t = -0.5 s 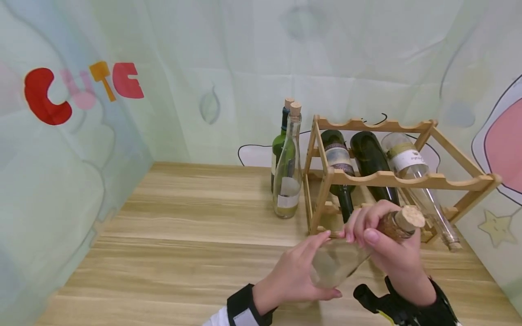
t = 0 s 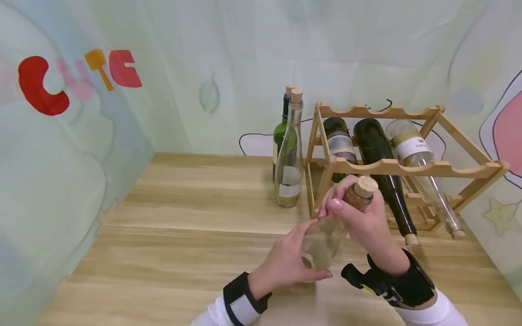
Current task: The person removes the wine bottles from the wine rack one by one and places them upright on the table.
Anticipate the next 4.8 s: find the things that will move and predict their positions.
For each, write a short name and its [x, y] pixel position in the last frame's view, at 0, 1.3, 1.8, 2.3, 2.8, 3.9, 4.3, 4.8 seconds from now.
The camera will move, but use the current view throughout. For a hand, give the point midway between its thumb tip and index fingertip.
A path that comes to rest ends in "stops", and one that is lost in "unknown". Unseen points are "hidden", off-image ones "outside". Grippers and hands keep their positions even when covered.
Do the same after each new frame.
clear glass bottle with cork: [330, 231] [304, 211] [299, 200] [295, 189] [295, 184] [292, 173] stops
left hand: [314, 245] [295, 221] [289, 210] [287, 199] [284, 193] [283, 186] stops
right hand: [322, 201] [285, 173] [281, 165] [281, 159] [282, 154] [283, 149] stops

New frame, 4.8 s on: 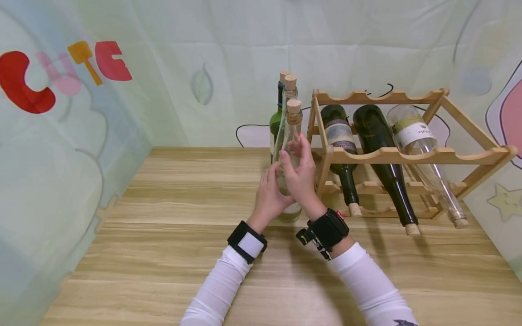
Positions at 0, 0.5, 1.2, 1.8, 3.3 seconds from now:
left hand: [281, 178] [279, 177] [281, 176] [299, 182] unknown
right hand: [279, 141] [282, 145] [404, 153] [488, 151] unknown

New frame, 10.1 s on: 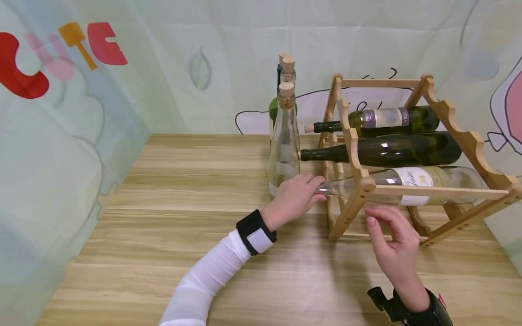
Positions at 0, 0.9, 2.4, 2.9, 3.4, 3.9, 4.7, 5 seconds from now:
clear bottle with white and gold label: [396, 183] [370, 180] [313, 185] [302, 189] [289, 185] [284, 184] [257, 191] [247, 198]
left hand: [314, 188] [293, 188] [245, 201] [233, 203] [213, 186] [204, 175] [161, 179] [145, 182]
right hand: [358, 214] [354, 217] [351, 179] stops

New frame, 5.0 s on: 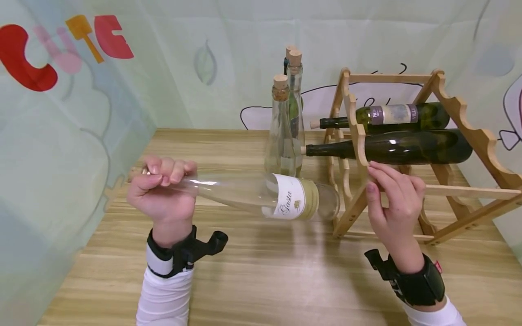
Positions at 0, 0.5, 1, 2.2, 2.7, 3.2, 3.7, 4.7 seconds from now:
clear bottle with white and gold label: [253, 194] [256, 210] [252, 220] [240, 211] [239, 191] [240, 181] [238, 176] [232, 160]
left hand: [152, 176] [162, 177] [171, 181] [197, 171] [218, 144] [233, 134] [233, 129] [226, 116]
right hand: [358, 175] [330, 203] [270, 224] [254, 224] [244, 211] [239, 204] [234, 196] [229, 181]

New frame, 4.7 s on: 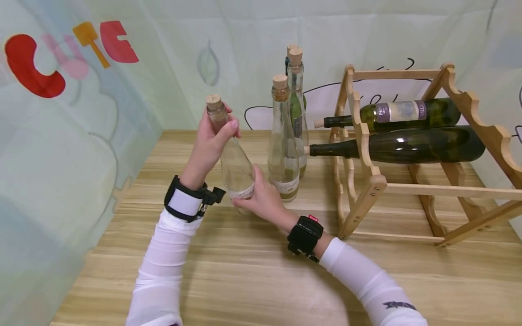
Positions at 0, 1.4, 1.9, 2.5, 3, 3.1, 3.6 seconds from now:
clear bottle with white and gold label: [234, 161] [230, 145] stops
left hand: [226, 117] [220, 100] [219, 98] [219, 99] stops
right hand: [231, 182] [228, 165] [227, 161] [228, 160] [232, 162] [232, 162] [249, 158]

